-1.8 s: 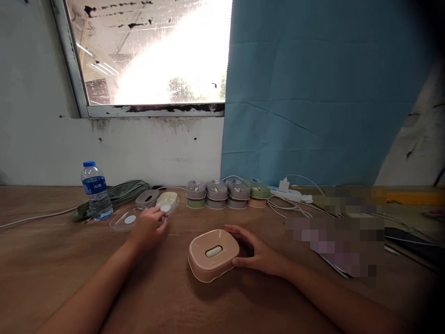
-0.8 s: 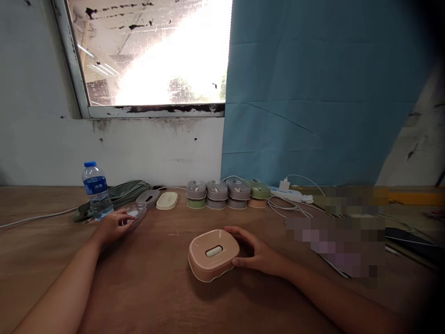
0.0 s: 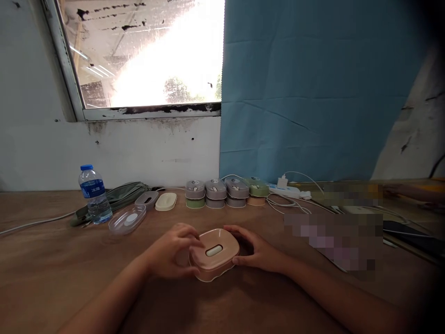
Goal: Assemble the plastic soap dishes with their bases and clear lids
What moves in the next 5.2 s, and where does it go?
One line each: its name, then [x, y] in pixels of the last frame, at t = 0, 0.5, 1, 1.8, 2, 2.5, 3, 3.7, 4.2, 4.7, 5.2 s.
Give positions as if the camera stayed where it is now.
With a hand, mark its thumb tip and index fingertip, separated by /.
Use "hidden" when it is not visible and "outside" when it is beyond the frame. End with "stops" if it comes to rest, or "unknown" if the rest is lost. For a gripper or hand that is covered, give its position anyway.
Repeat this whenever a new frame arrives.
pink slotted soap dish shell: [214, 253] [214, 251] [194, 230] [150, 194] stops
cream soap dish base: [214, 274] [213, 271] [211, 258] [211, 258] [211, 258] [212, 257] [212, 257] [171, 196] [170, 196] [171, 197] [166, 198]
left hand: [197, 273]/[204, 249] [200, 277]/[208, 260] [181, 238]/[183, 234] [151, 199]/[150, 197] [150, 200]/[149, 197] [149, 202]/[148, 200] [190, 248]/[201, 249] [167, 207]/[168, 207] [168, 204]/[170, 203] [167, 206]/[170, 204] [196, 196]/[185, 181]
right hand: [235, 263]/[225, 228] [235, 265]/[224, 224] [234, 267]/[228, 219] [236, 267]/[226, 222] [236, 267]/[226, 223] [236, 266]/[223, 246] [235, 266]/[225, 252] [237, 267]/[223, 240] [236, 266]/[225, 252] stops

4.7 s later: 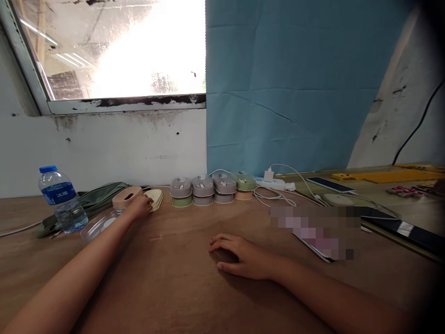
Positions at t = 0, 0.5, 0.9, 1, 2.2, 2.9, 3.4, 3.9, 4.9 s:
clear plastic lid: [181, 183] [181, 183] [175, 183] [172, 184] [198, 254] [185, 236] [175, 227] [176, 229] [103, 221]
gray slotted soap dish shell: [181, 190] [181, 190] [176, 189] [174, 190] [198, 269] [199, 263] stops
cream soap dish base: hidden hidden hidden hidden [202, 291] [201, 284] stops
left hand: [150, 207]/[155, 204] [181, 194]/[169, 179] [183, 194]/[169, 183] [180, 196]/[166, 185] [181, 299]/[192, 236] [180, 239]/[182, 230] [165, 226]/[161, 215] [169, 244]/[177, 244] [112, 225]/[111, 224]
right hand: [222, 268]/[210, 253] [221, 268]/[210, 253] [221, 269]/[210, 255] [221, 268]/[210, 255] [226, 278]/[209, 232] [224, 278]/[214, 217] [223, 278]/[211, 225] [223, 278]/[211, 229] [223, 278]/[211, 232]

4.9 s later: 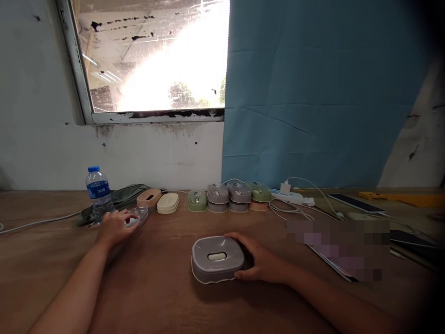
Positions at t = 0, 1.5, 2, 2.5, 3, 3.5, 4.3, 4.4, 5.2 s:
clear plastic lid: [133, 216] [149, 215] stops
gray slotted soap dish shell: [218, 259] [160, 184] [151, 189] [153, 191] [154, 192] [148, 194] stops
cream soap dish base: [216, 280] [213, 266] [214, 265] [214, 265] [214, 265] [209, 256] [171, 198] stops
left hand: [139, 221]/[137, 220] [161, 191]/[156, 187] [154, 194]/[151, 192] [154, 195]/[152, 193] [160, 193]/[156, 189] [193, 278]/[200, 281] [168, 206]/[171, 206] [168, 206]/[171, 206] [200, 216]/[196, 207]
right hand: [239, 280]/[227, 237] [239, 283]/[225, 241] [241, 283]/[225, 244] [240, 284]/[225, 245] [240, 284]/[225, 245] [241, 283]/[224, 238] [238, 272]/[228, 253] [238, 272]/[228, 253] [238, 268]/[228, 254]

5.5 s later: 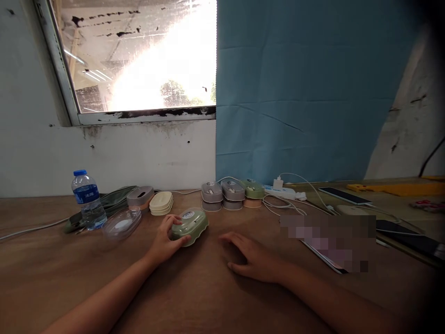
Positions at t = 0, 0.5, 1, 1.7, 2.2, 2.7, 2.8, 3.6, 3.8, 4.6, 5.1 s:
clear plastic lid: [188, 220] [204, 243] [189, 228] [182, 229] [125, 209] [124, 215] [124, 215] [121, 220] stops
green slotted soap dish shell: [190, 227] [205, 253] [206, 257] [214, 259] [214, 259] [214, 260] [214, 260] [209, 255] stops
cream soap dish base: [195, 238] [208, 270] [209, 278] [215, 279] [215, 280] [215, 280] [215, 280] [213, 275] [212, 274] stops
left hand: [188, 235]/[182, 226] [193, 275]/[192, 249] [181, 225]/[185, 226] [178, 241]/[183, 240] [134, 215]/[135, 216] [134, 219]/[129, 221] [135, 219]/[129, 220] [198, 287]/[210, 264] [198, 284]/[209, 261] [197, 280]/[207, 260] [197, 277]/[207, 259]
right hand: [233, 266]/[220, 240] [232, 267]/[221, 232] [238, 267]/[221, 230] [241, 271]/[233, 262] [240, 271]/[233, 261] [241, 271]/[234, 261] [241, 271]/[234, 261] [238, 269]/[226, 256] [236, 267]/[225, 255] [235, 265]/[223, 252] [234, 266]/[223, 251]

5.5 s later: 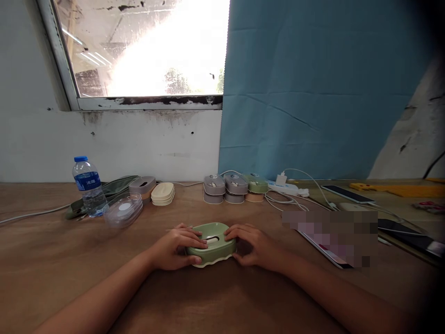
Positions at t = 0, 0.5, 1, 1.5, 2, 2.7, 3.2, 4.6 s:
green slotted soap dish shell: [211, 243] [211, 241] [209, 237] [196, 221] [165, 214] [153, 216] stops
cream soap dish base: [213, 261] [212, 262] [210, 259] [207, 252] [206, 249] stops
left hand: [201, 265]/[210, 250] [203, 260]/[210, 245] [201, 253]/[207, 241] [196, 241]/[200, 230] [176, 221]/[169, 224] [163, 225]/[160, 225] [159, 224]/[158, 224] [194, 280]/[201, 264]
right hand: [236, 256]/[226, 242] [234, 258]/[226, 240] [233, 257]/[222, 228] [234, 254]/[221, 241] [233, 253]/[223, 250] stops

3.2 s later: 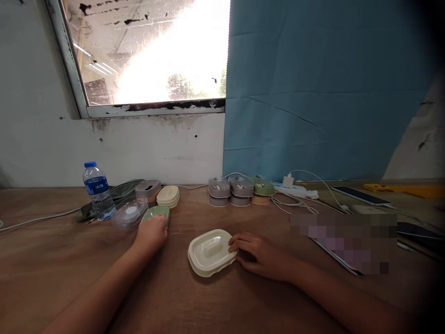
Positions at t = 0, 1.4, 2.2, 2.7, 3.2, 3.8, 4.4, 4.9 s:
cream soap dish base: [213, 252] [214, 252] [171, 184] [172, 191] [168, 190] stops
left hand: [165, 227]/[164, 227] [200, 285]/[208, 268] [174, 190]/[174, 192] [173, 196]/[172, 191] [164, 226]/[167, 222] [163, 225]/[165, 219] stops
right hand: [240, 257]/[230, 255] [239, 256]/[230, 254] [245, 255]/[235, 254] [245, 256]/[237, 257] [244, 255]/[237, 257] [242, 254]/[230, 248] [212, 199]/[211, 183] [218, 197]/[210, 190]

